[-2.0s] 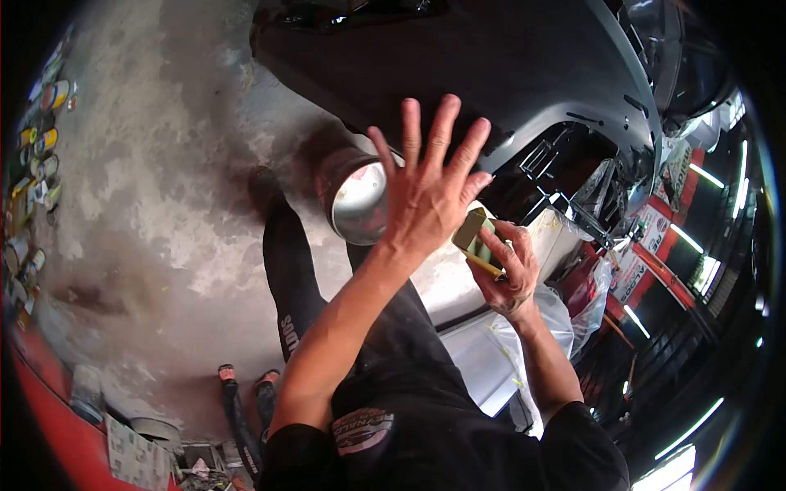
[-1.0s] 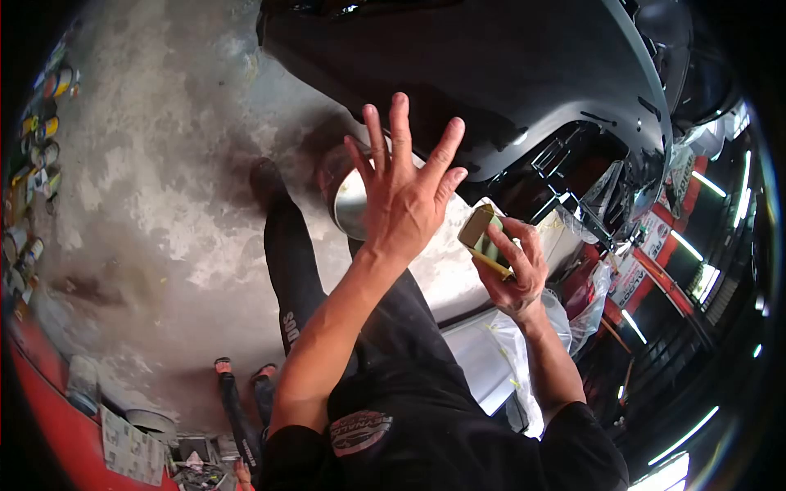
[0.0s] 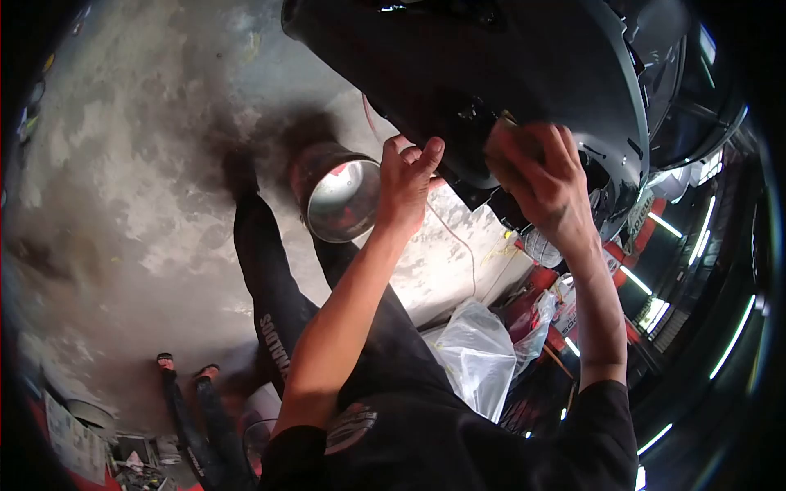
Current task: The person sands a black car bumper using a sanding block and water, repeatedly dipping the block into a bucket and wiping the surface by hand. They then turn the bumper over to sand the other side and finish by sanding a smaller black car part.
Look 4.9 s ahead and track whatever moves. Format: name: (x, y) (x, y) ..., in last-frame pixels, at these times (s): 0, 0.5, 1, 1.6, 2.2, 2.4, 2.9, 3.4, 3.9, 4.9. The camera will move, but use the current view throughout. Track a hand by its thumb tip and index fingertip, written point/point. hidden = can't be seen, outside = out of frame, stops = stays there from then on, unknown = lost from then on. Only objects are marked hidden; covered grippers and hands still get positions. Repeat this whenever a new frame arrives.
sanding block wrapped in sandpaper: (506, 145) (485, 123) (482, 127) (491, 135) (498, 141) (494, 137) (481, 123) (504, 141) (467, 116) (464, 115)
right hand: (503, 160)/(497, 133) (498, 148)/(480, 118) (496, 144)/(476, 117) (509, 148)/(481, 125) (515, 149)/(489, 134) (523, 150)/(494, 135) (510, 139)/(481, 122) (531, 156)/(499, 140) (496, 131)/(471, 115) (492, 124)/(453, 110)

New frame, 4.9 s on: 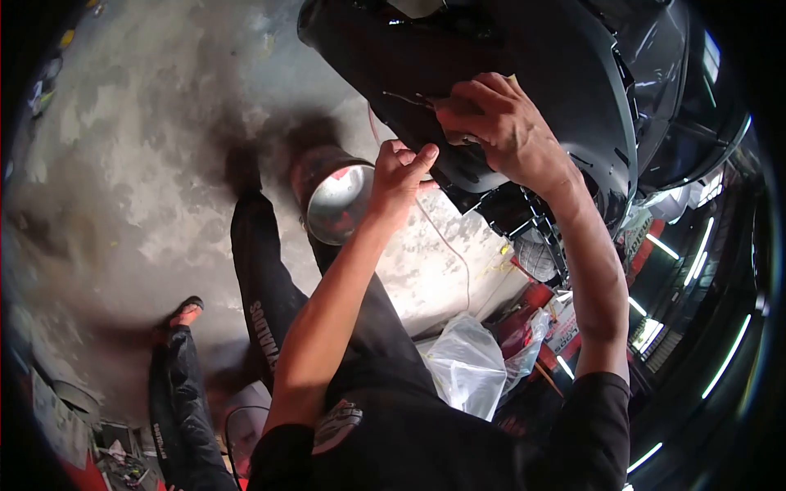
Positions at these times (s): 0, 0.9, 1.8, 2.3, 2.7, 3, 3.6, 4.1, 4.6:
sanding block wrapped in sandpaper: (457, 122) (490, 141) (492, 148) (470, 127) (467, 113) (537, 221) (534, 253) (522, 258) (521, 267)
left hand: (435, 141)/(420, 142) (432, 140)/(415, 145) (433, 140)/(417, 143) (434, 141)/(417, 141) (433, 141)/(416, 139) (429, 138)/(385, 88) (514, 208)/(513, 157) (462, 167)/(458, 120) (475, 152)/(463, 101)
right hand: (483, 131)/(446, 116) (504, 152)/(479, 139) (509, 158)/(482, 145) (485, 139)/(466, 129) (497, 139)/(475, 121) (523, 244)/(537, 200) (515, 271)/(537, 232) (505, 272)/(525, 238) (506, 280)/(525, 248)

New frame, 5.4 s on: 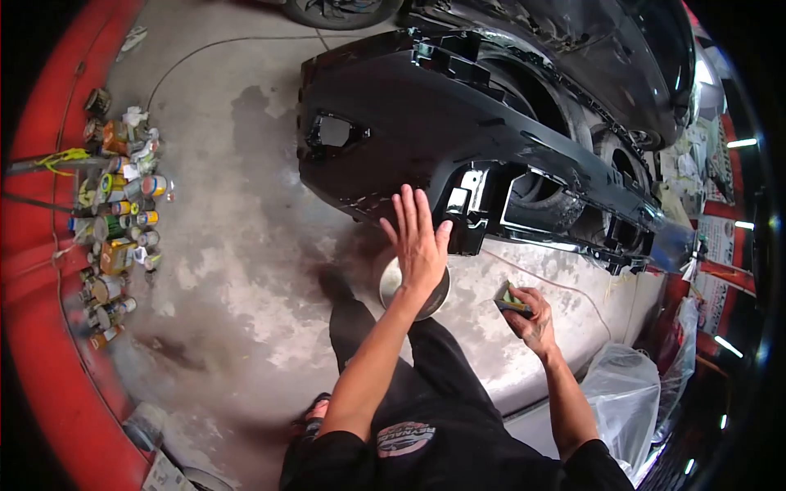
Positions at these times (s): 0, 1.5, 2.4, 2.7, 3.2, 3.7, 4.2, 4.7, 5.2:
sanding block wrapped in sandpaper: (512, 301) (496, 398) (363, 404) (346, 408) (357, 399) (349, 402) (357, 397) (348, 395) (357, 395)
left hand: (446, 220)/(417, 187) (586, 233)/(598, 195) (535, 174)/(579, 118) (580, 190)/(601, 139) (547, 174)/(552, 120) (559, 183)/(576, 132) (575, 159)/(593, 120) (576, 187)/(591, 149) (558, 161)/(577, 121)
right hand: (507, 312)/(510, 288) (497, 392)/(502, 382) (367, 398)/(375, 393) (350, 402)/(358, 399) (361, 394)/(370, 391) (354, 396)/(361, 393) (362, 390)/(368, 388) (355, 389)/(360, 386) (362, 389)/(369, 387)

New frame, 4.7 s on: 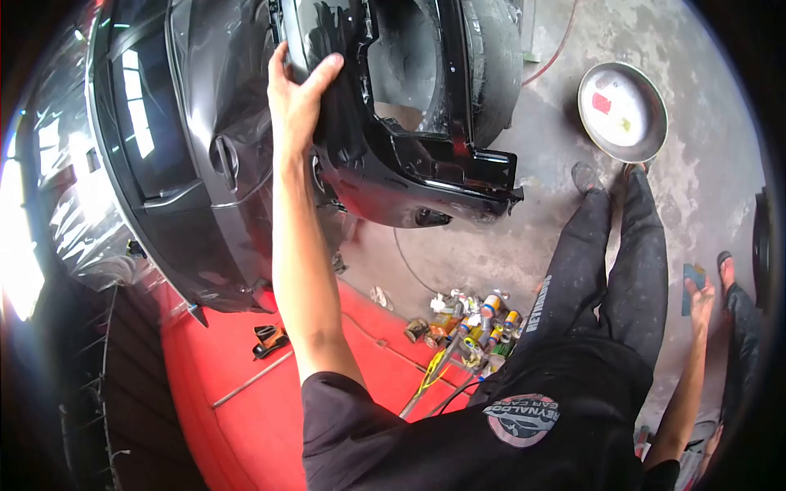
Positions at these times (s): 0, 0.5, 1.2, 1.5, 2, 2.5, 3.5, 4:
sanding block wrapped in sandpaper: (693, 288) (694, 286) (714, 263) (740, 215) hidden hidden hidden hidden
left hand: (340, 56)/(291, 40) (326, 123)/(279, 96) (367, 74)/(317, 35) outside outside outside unknown
right hand: (691, 278)/(698, 264) (691, 277)/(699, 262) (714, 251)/(723, 237) (737, 206)/(739, 188) unknown

